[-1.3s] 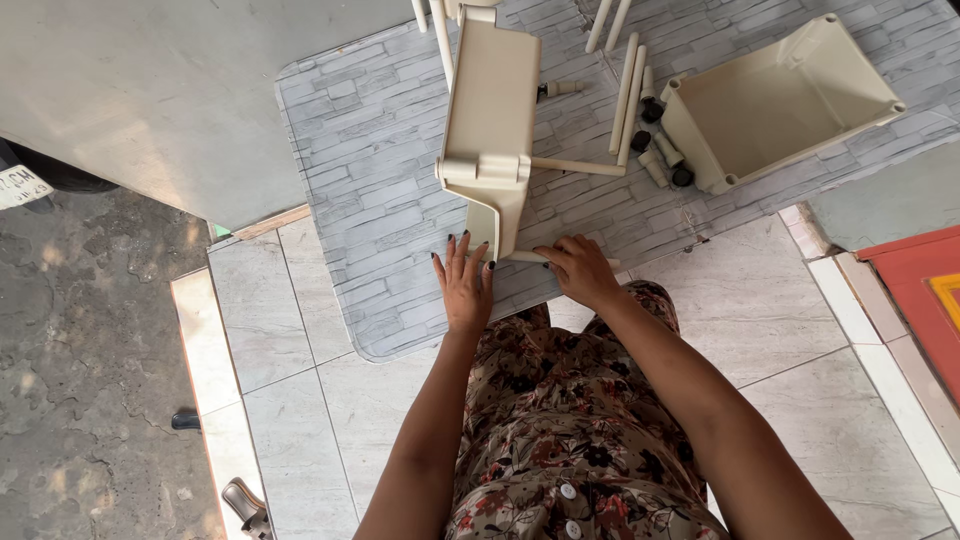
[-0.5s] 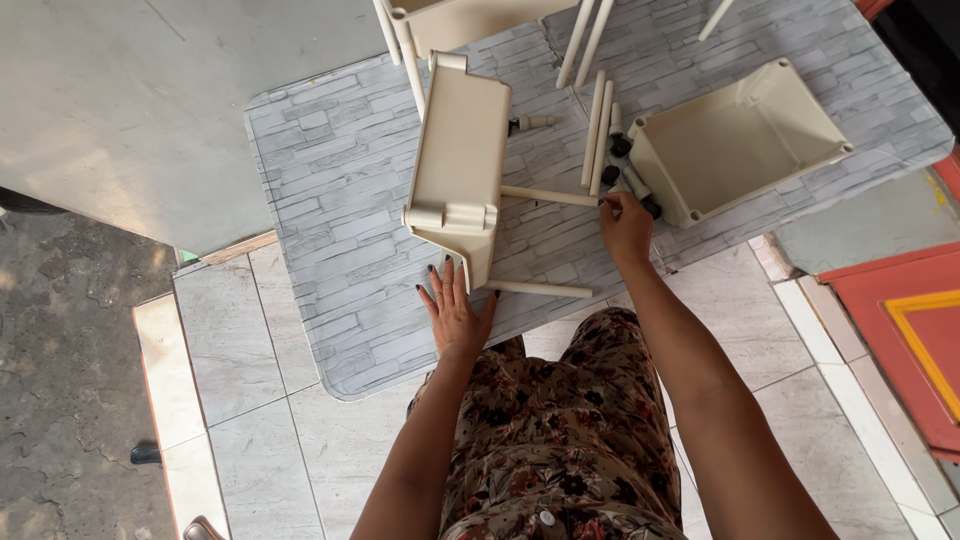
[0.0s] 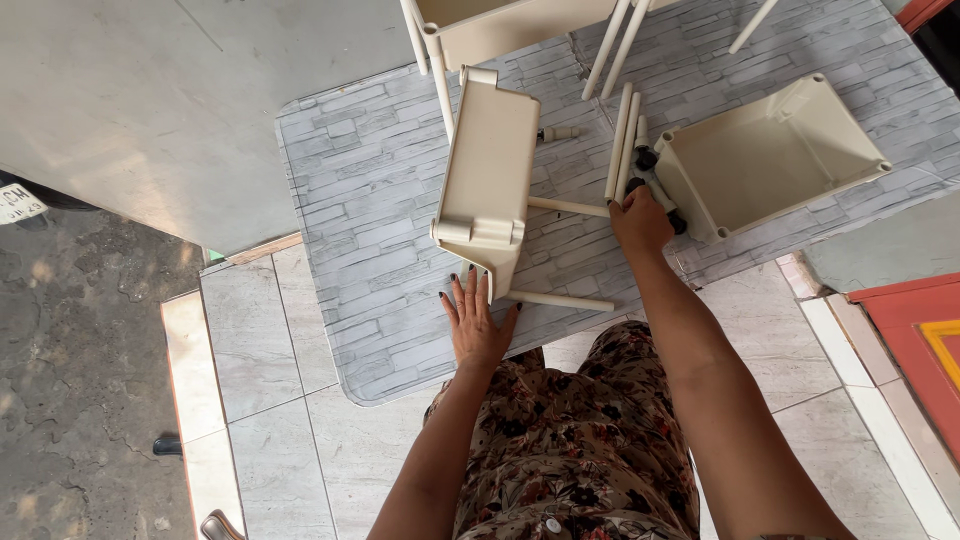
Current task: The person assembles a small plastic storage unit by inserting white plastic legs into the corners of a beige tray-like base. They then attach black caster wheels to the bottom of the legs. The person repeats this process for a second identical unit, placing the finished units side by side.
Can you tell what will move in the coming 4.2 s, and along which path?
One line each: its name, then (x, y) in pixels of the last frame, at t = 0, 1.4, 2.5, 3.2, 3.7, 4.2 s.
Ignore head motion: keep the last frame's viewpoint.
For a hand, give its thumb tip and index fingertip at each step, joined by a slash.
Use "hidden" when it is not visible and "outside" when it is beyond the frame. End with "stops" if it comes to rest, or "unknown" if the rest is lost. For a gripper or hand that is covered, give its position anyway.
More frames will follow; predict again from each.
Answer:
white plastic leg: (618, 143) (566, 257) (560, 306) (560, 304) (561, 305) (554, 312)
left hand: (517, 309)/(482, 275) (519, 318)/(498, 301) (462, 296)/(493, 284) (459, 297)/(485, 282) (463, 302)/(487, 278) (468, 295)/(481, 269)
right hand: (611, 206)/(628, 208) (590, 322)/(588, 301) (645, 305)/(641, 292) (644, 309)/(644, 292) (645, 305)/(644, 289) (597, 323)/(587, 301)

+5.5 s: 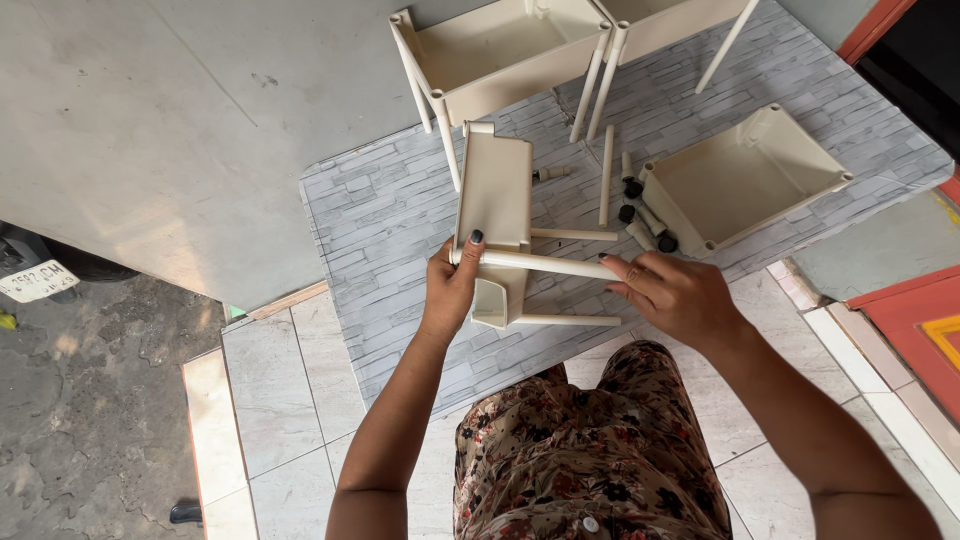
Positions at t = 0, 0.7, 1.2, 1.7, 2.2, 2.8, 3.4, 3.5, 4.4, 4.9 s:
beige plastic tray with cutaway side: (494, 218) (492, 218) (491, 219) (493, 219) (496, 221) (495, 221) (502, 238) (504, 240) (505, 229) (503, 229)
white plastic leg: (558, 266) (556, 255) (557, 265) (560, 261) (562, 264) (559, 268) (564, 327) (563, 332) (558, 324) (556, 325)
left hand: (477, 239)/(484, 246) (477, 237)/(483, 239) (476, 239)/(480, 241) (476, 240)/(480, 237) (481, 242)/(483, 241) (475, 243)/(480, 235) (494, 325)/(502, 318) (498, 335)/(502, 320) (503, 343)/(506, 334) (511, 346)/(479, 308)
right hand: (612, 290)/(608, 261) (620, 260)/(593, 245) (611, 276)/(582, 258) (601, 283)/(587, 245) (609, 274)/(587, 257) (608, 277)/(582, 255) (601, 327)/(584, 315) (602, 333)/(587, 319) (586, 324)/(577, 315) (580, 321)/(574, 309)

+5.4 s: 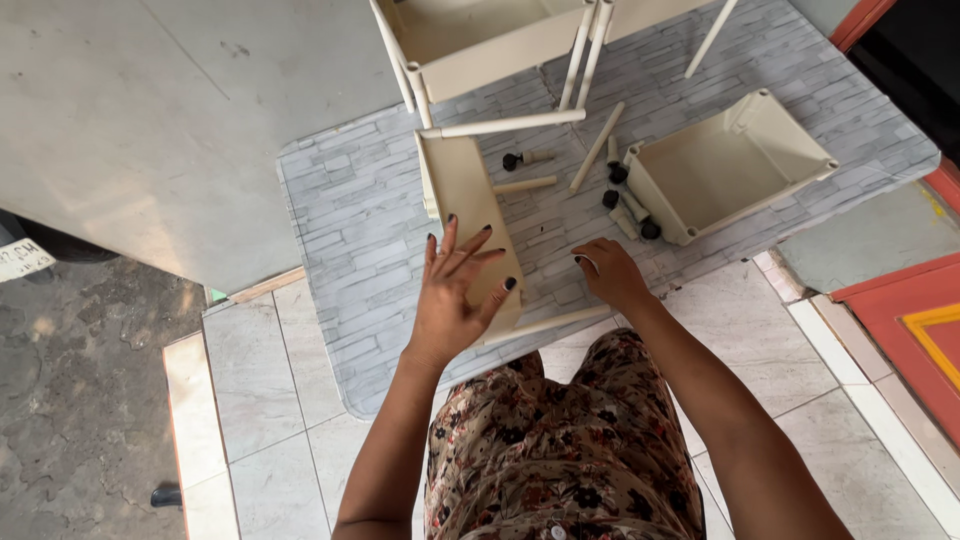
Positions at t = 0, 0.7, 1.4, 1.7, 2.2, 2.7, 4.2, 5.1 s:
white plastic leg: (597, 147) (578, 112) (577, 179) (598, 208) hidden (501, 440) (586, 293) (565, 312)
left hand: (506, 285)/(499, 258) (516, 302)/(503, 270) (510, 304)/(500, 272) (510, 300)/(501, 264) (537, 302)/(527, 264) (535, 302)/(529, 284) (486, 252)/(506, 267) (513, 268)/(515, 270)
right hand: (582, 262)/(575, 254) (576, 201)/(569, 189) (571, 247)/(583, 235) (597, 290)/(599, 262) (615, 318)/(603, 296) (626, 316)/(607, 292) (625, 305)/(618, 287) (627, 306)/(621, 288)

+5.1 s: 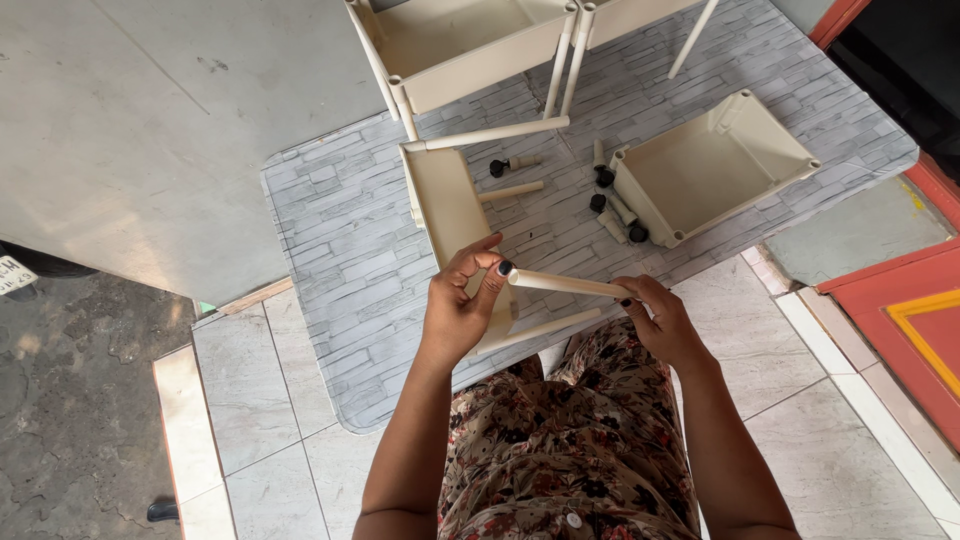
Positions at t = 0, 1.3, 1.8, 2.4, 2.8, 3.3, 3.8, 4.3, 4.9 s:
beige plastic tray with cutaway side: (454, 228) (454, 228) (454, 228) (454, 228) (464, 230) (467, 230) (469, 225) (487, 204) (488, 206)
white plastic leg: (571, 285) (584, 283) (564, 284) (562, 313) (561, 314) (557, 315) (553, 302) (559, 293) (556, 295)
left hand: (508, 267)/(510, 269) (521, 271)/(525, 260) (472, 255)/(479, 262) (437, 295)/(423, 259) (451, 294)/(474, 309) (468, 293)/(481, 316) (461, 280)/(474, 301) (479, 253)/(480, 286) (477, 256)/(479, 284)
right hand: (621, 301)/(614, 283) (621, 304)/(620, 283) (624, 289)/(617, 280) (626, 314)/(613, 298) (616, 319)/(608, 296) (605, 311)/(592, 297) (591, 306)/(586, 279) (609, 296)/(583, 282) (593, 306)/(576, 281)

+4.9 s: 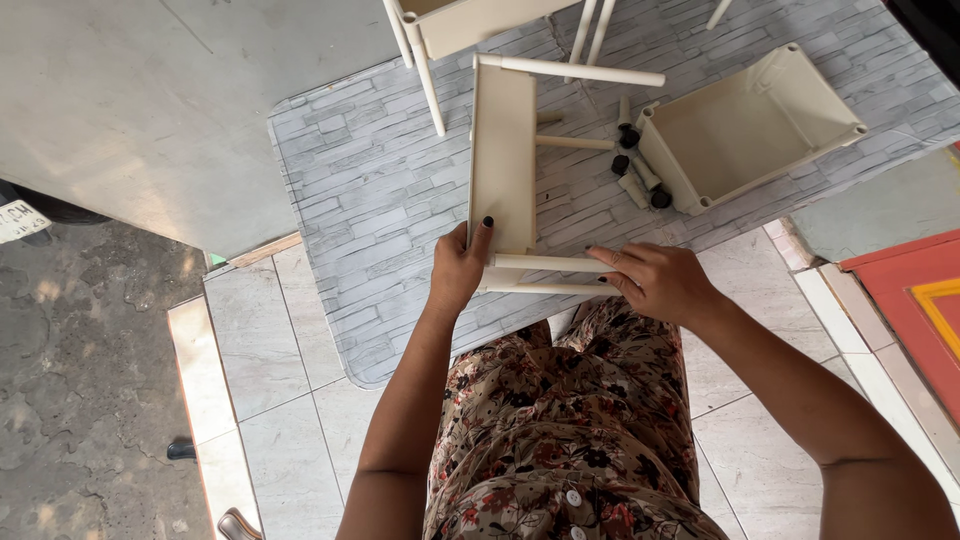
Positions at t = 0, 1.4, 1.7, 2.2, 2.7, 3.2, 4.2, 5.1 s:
beige plastic tray with cutaway side: (504, 165) (500, 168) (506, 171) (511, 159) (495, 164) (488, 173) (487, 191) (486, 193)
white plastic leg: (570, 264) (568, 264) (569, 269) (569, 278) (553, 282) (549, 281) (574, 292) (574, 292)
white plastic leg: (582, 71) (582, 71) (582, 71) (582, 71) (582, 71) (582, 71) (583, 220) (570, 235)
left hand: (489, 219)/(490, 248) (485, 227)/(487, 256) (486, 228)/(488, 256) (489, 244)/(495, 269) (492, 273)/(494, 252) (489, 285)/(493, 275) (433, 205)/(464, 201) (477, 213)/(482, 221)
right hand: (607, 277)/(592, 250) (611, 275)/(583, 251) (606, 280)/(580, 258) (611, 293)/(589, 268) (590, 287)/(572, 272) (582, 286)/(565, 274) (610, 232)/(626, 196) (619, 234)/(598, 217)

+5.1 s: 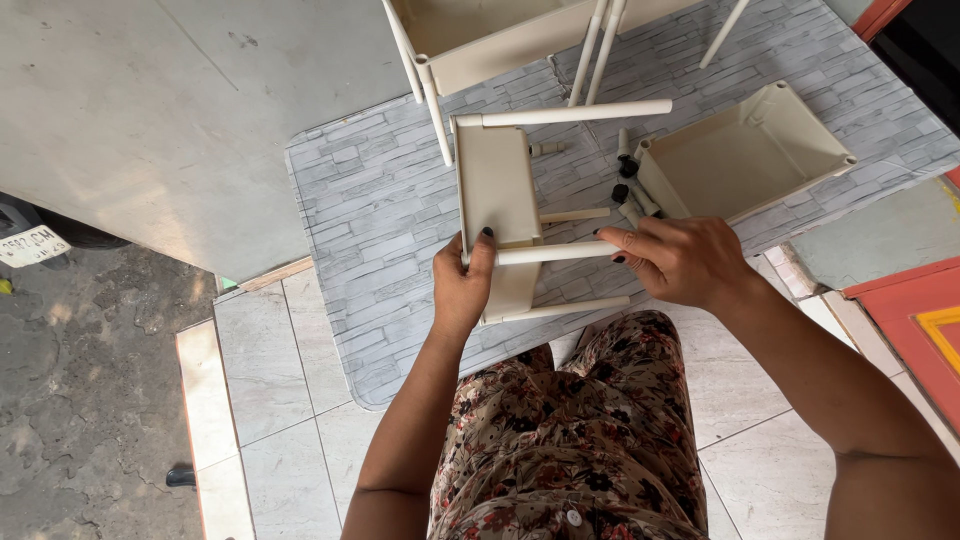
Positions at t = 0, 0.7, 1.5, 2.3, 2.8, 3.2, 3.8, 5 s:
beige plastic tray with cutaway side: (498, 213) (498, 211) (505, 215) (506, 210) (505, 207) (506, 208) (503, 207) (514, 198)
white plastic leg: (578, 112) (578, 112) (578, 112) (578, 112) (578, 112) (578, 112) (603, 267) (626, 265)
white plastic leg: (578, 251) (580, 250) (583, 256) (567, 296) (561, 311) stops
left hand: (489, 232)/(493, 241) (498, 235)/(498, 242) (501, 238)/(503, 246) (505, 292)/(509, 278) (503, 318)/(506, 307) (504, 321)/(507, 310) (497, 277)/(504, 261) (533, 253)/(518, 273)
right hand: (623, 253)/(602, 236) (616, 252)/(597, 241) (626, 258)/(596, 247) (609, 297)/(599, 285) (589, 316)/(579, 303) (586, 314)/(577, 302) (597, 305)/(605, 277) (570, 292)/(564, 278)

